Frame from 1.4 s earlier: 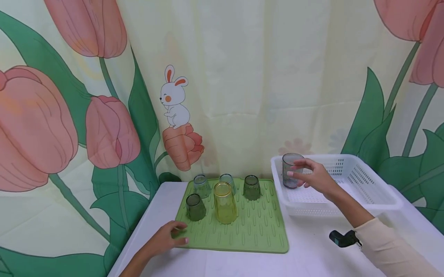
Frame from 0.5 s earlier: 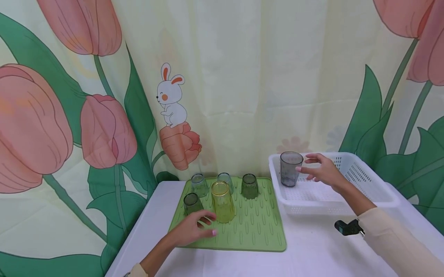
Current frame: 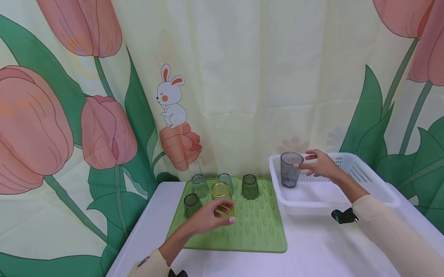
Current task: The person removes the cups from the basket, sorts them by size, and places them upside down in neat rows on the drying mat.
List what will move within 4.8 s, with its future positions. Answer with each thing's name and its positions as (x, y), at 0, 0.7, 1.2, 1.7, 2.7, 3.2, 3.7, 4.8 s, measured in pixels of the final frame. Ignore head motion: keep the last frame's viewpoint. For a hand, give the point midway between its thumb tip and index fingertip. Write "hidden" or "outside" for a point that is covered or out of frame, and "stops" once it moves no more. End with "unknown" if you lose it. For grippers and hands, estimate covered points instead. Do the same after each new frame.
tall smoky gray transparent cup: (291, 170) (291, 170) (291, 170) (290, 170) (291, 171) (292, 173) (294, 175) (296, 177)
left hand: (237, 213) (254, 203) (256, 200) (257, 201) (256, 203) (257, 202) (259, 202) (262, 198)
right hand: (304, 159) (301, 160) (301, 162) (299, 162) (299, 164) (300, 166) stops

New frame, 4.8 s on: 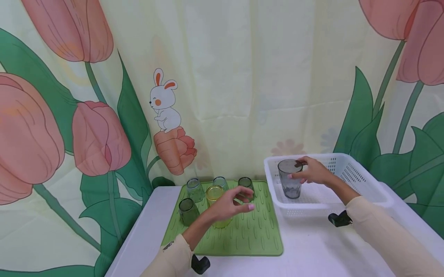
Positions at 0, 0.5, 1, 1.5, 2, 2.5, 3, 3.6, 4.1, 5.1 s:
tall smoky gray transparent cup: (291, 179) (290, 175) (287, 178) (276, 194) (270, 204) (267, 209) stops
left hand: (256, 202) (257, 196) (257, 189) (264, 186) (268, 193) (267, 198) (265, 199) (265, 196) (265, 197) (252, 199)
right hand: (296, 169) (297, 164) (294, 166) (283, 184) (275, 195) (273, 199) (273, 201) (269, 221) (265, 230) (282, 222)

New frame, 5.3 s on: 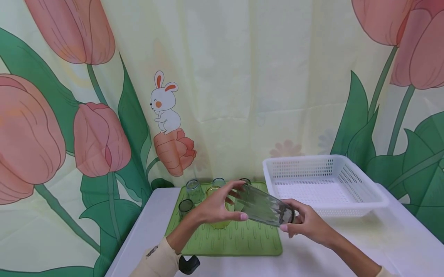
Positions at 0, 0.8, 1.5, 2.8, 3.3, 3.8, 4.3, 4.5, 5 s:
tall smoky gray transparent cup: (263, 207) (264, 206) (262, 208) (256, 207) (255, 205) (253, 205) (252, 205) (251, 205) (250, 208)
left hand: (250, 199) (247, 208) (248, 214) (246, 218) (237, 218) (226, 222) (215, 225) (210, 226) (199, 228)
right hand: (283, 217) (286, 204) (285, 200) (274, 194) (270, 192) (261, 194) (257, 194) (255, 194) (251, 196)

